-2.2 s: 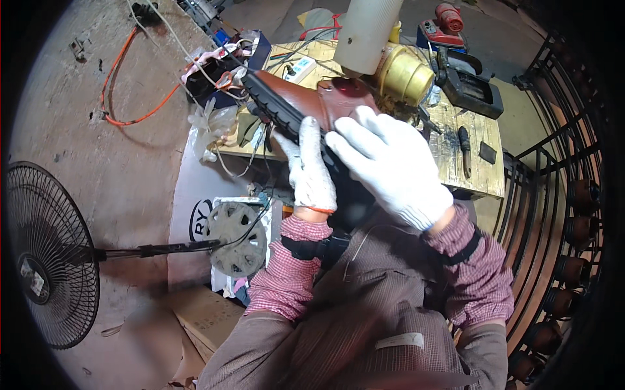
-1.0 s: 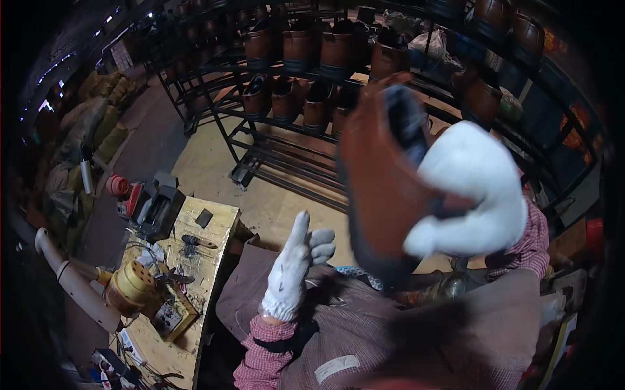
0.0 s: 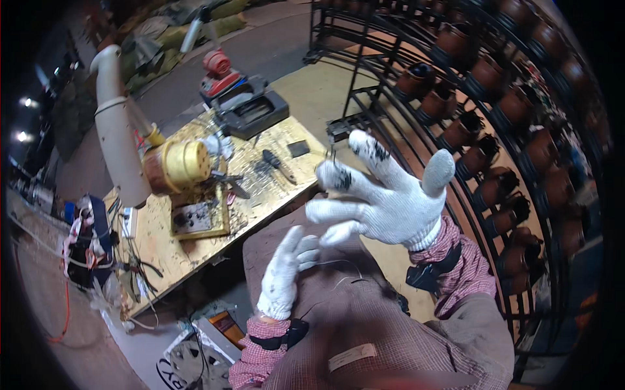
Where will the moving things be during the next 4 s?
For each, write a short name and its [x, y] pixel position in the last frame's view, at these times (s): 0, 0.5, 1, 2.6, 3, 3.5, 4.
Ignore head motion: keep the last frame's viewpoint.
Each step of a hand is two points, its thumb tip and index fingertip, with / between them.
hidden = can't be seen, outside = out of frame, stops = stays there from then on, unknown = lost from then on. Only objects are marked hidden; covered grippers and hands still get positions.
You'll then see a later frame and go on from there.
brown leather shoe: [566, 234] hidden hidden [566, 234] [463, 252] [207, 261] [189, 248]
left hand: [290, 252]/[297, 227] [346, 257]/[346, 244] [291, 241]/[293, 234] [288, 252]/[291, 240] [290, 274]/[291, 259] [226, 275]/[213, 258] [172, 273]/[190, 247]
right hand: [447, 149]/[350, 134] [351, 167]/[302, 153] [288, 182]/[294, 157] [580, 223]/[589, 214] [471, 242]/[484, 228] [286, 310]/[266, 280] [342, 259]/[343, 243]

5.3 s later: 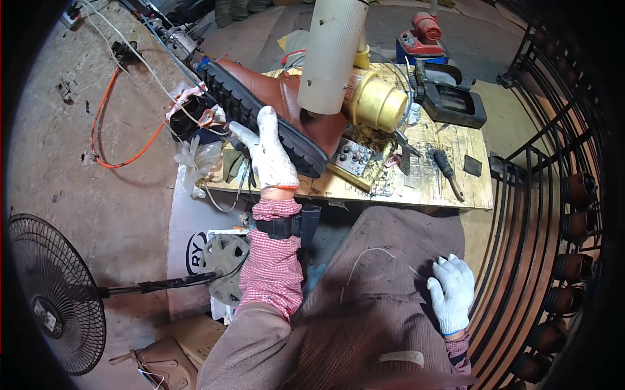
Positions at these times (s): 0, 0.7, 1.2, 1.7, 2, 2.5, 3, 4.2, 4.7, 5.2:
brown leather shoe: [278, 112] [477, 313] hidden hidden hidden hidden hidden hidden hidden hidden
brown leather shoe: hidden hidden hidden hidden hidden [336, 210] [320, 169] [283, 115] [288, 175] [334, 217]
left hand: [265, 112]/[235, 124] [418, 238]/[446, 221] [492, 270]/[501, 251] [463, 284]/[476, 264] [448, 275]/[464, 253] [301, 209]/[320, 197] [284, 173]/[311, 159] [278, 120]/[238, 122] [249, 175]/[273, 155] [283, 210]/[331, 195]
right hand: [432, 280]/[439, 267] outside unknown

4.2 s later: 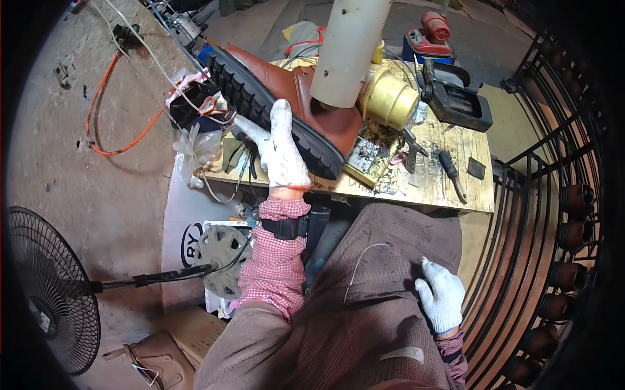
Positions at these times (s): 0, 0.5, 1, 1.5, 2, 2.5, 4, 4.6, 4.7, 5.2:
brown leather shoe: [288, 107] [290, 169] [335, 215] [366, 189] [365, 212] [344, 203] hidden hidden hidden hidden
left hand: [284, 112]/[240, 112] [250, 169]/[274, 148] [284, 206]/[333, 191] [328, 180]/[320, 168] [336, 208]/[330, 190] [313, 194]/[317, 182] [441, 257]/[457, 241] [461, 264]/[465, 254] [459, 263]/[466, 257] [416, 236]/[445, 235]
right hand: [418, 282]/[426, 262] [409, 284]/[416, 262] [408, 292]/[415, 271] [408, 292]/[415, 272] [416, 232]/[435, 184] [421, 289]/[418, 263] unknown

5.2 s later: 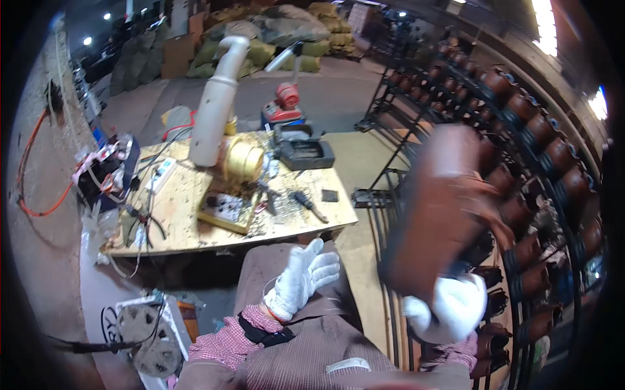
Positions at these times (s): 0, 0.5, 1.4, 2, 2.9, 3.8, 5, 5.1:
brown leather shoe: [444, 214] [213, 239] [216, 235] [194, 209] [190, 216] [381, 252] hidden hidden
brown leather shoe: [588, 244] [588, 244] [588, 244] [588, 244] [588, 244] [588, 244] [570, 222] [482, 214]
left hand: [291, 246]/[318, 243] [189, 250]/[217, 238] [171, 238]/[201, 224] [173, 204]/[156, 212] [170, 211]/[152, 221] [278, 252]/[293, 237] [303, 251]/[310, 243] [295, 252]/[314, 246]
right hand: [404, 295]/[414, 283] [312, 285]/[311, 261] [313, 292]/[313, 273] [319, 291]/[317, 274] [257, 279]/[253, 271] [392, 268]/[397, 274] [509, 226]/[524, 227] [421, 277]/[436, 262]

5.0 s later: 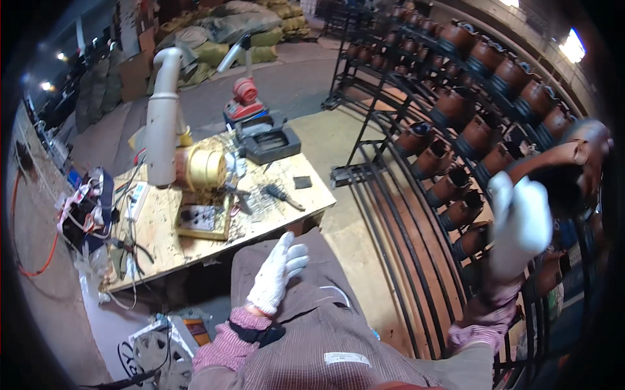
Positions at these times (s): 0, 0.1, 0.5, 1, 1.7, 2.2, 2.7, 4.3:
brown leather shoe: [566, 171] [460, 174] [202, 275] [182, 230] [195, 266] [176, 241] hidden [192, 249]
left hand: [281, 245]/[290, 235] [271, 249]/[293, 238] [185, 273]/[214, 264] [171, 240]/[199, 234] [189, 276]/[216, 270] [168, 233]/[195, 230] unknown
right hand: [496, 184]/[514, 182] [403, 255]/[417, 236] [278, 294]/[264, 264] [308, 292]/[302, 270] [229, 256]/[220, 245] [313, 286]/[312, 281] [232, 247]/[218, 230] [311, 292]/[306, 287]

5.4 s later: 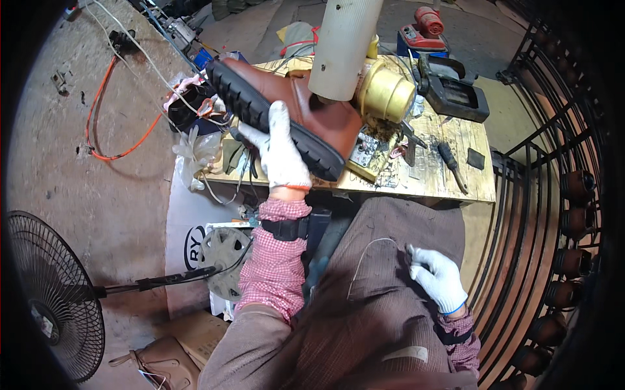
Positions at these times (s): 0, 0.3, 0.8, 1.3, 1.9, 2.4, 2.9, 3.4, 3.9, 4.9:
brown leather shoe: [288, 115] [334, 238] hidden hidden hidden hidden hidden hidden hidden hidden
brown leather shoe: hidden hidden hidden hidden [478, 246] [330, 180] [313, 178] [290, 212] [329, 169] [293, 126]
left hand: [274, 110]/[245, 127] [309, 224]/[322, 210] [436, 239]/[450, 214] [414, 193]/[418, 183] [397, 207]/[447, 221] [303, 178]/[338, 171] [309, 169]/[344, 163] [284, 223]/[319, 214] [283, 165]/[314, 156] [276, 114]/[250, 127]
right hand: [412, 272]/[414, 252] [381, 297]/[392, 251] unknown

